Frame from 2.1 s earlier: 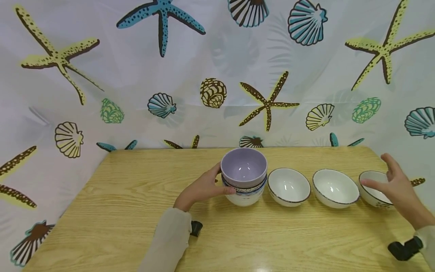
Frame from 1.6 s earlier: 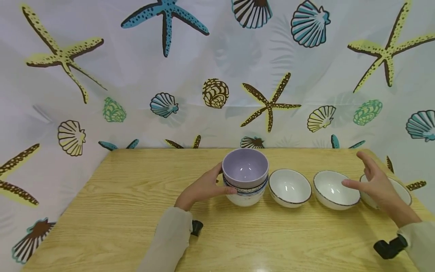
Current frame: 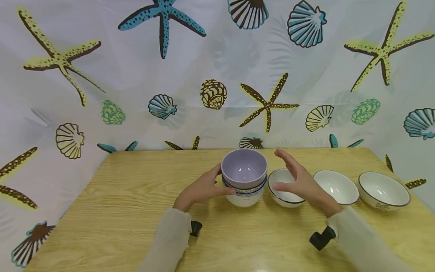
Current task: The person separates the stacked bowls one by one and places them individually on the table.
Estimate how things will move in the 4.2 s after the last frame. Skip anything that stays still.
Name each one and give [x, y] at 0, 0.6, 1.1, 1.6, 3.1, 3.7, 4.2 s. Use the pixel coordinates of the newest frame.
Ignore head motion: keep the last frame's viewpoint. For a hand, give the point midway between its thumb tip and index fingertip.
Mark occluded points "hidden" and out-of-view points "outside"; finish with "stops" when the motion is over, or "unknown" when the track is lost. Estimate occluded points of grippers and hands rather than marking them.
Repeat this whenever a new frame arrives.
purple bowl: [244, 168] [244, 168] [244, 167] [244, 167] [256, 169] [262, 198] [259, 216]
right hand: [257, 163] [239, 164] [235, 163] [235, 163] [247, 166] [254, 193] [251, 209]

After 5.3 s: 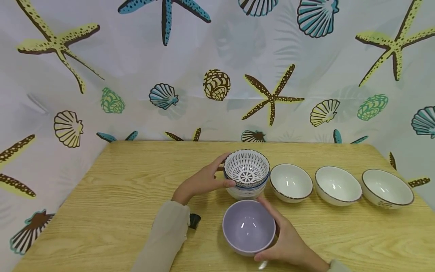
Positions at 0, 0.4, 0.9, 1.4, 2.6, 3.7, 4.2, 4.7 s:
right hand: [242, 215] [241, 218] [243, 214] [249, 196] [241, 163] [237, 164] stops

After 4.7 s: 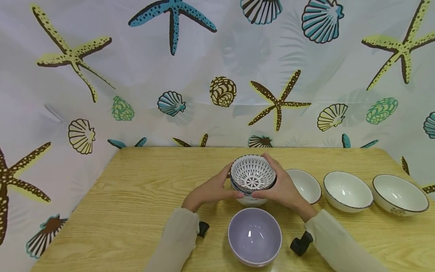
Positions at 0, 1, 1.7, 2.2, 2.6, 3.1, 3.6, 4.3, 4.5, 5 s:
white bowl with black dash pattern: [253, 174] [257, 168] [268, 171] [283, 179] [294, 191] [308, 208] [313, 221] [313, 235] stops
right hand: [242, 169] [245, 162] [255, 165] [269, 172] [279, 183] [293, 200] [297, 211] [297, 220] stops

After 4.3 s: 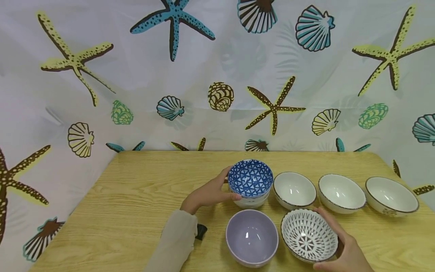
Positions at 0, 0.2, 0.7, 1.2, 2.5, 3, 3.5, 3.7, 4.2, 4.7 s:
right hand: [293, 222] [293, 224] [295, 224] [295, 223] [302, 212] [294, 202] [281, 188] [276, 182] [267, 173] [255, 171]

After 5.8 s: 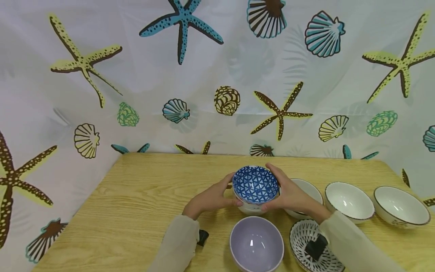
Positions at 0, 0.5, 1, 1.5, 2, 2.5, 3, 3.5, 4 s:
blue triangle-patterned bowl: [256, 186] [255, 186] [255, 186] [255, 185] [255, 184] [260, 181] [268, 182] [280, 183] [296, 187]
right hand: [247, 179] [245, 179] [243, 179] [244, 178] [244, 176] [248, 174] [255, 175] [266, 177] [280, 180]

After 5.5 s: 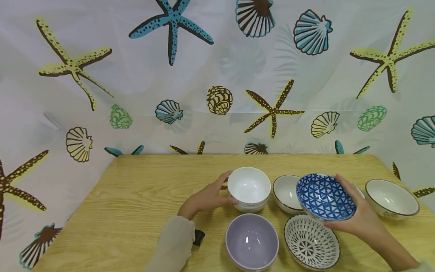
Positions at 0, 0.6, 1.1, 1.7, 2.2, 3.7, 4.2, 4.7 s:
blue triangle-patterned bowl: [326, 198] [345, 203] [355, 209] [364, 218] [369, 229] hidden hidden hidden
right hand: [307, 191] [326, 195] [334, 201] [341, 207] [345, 216] unknown

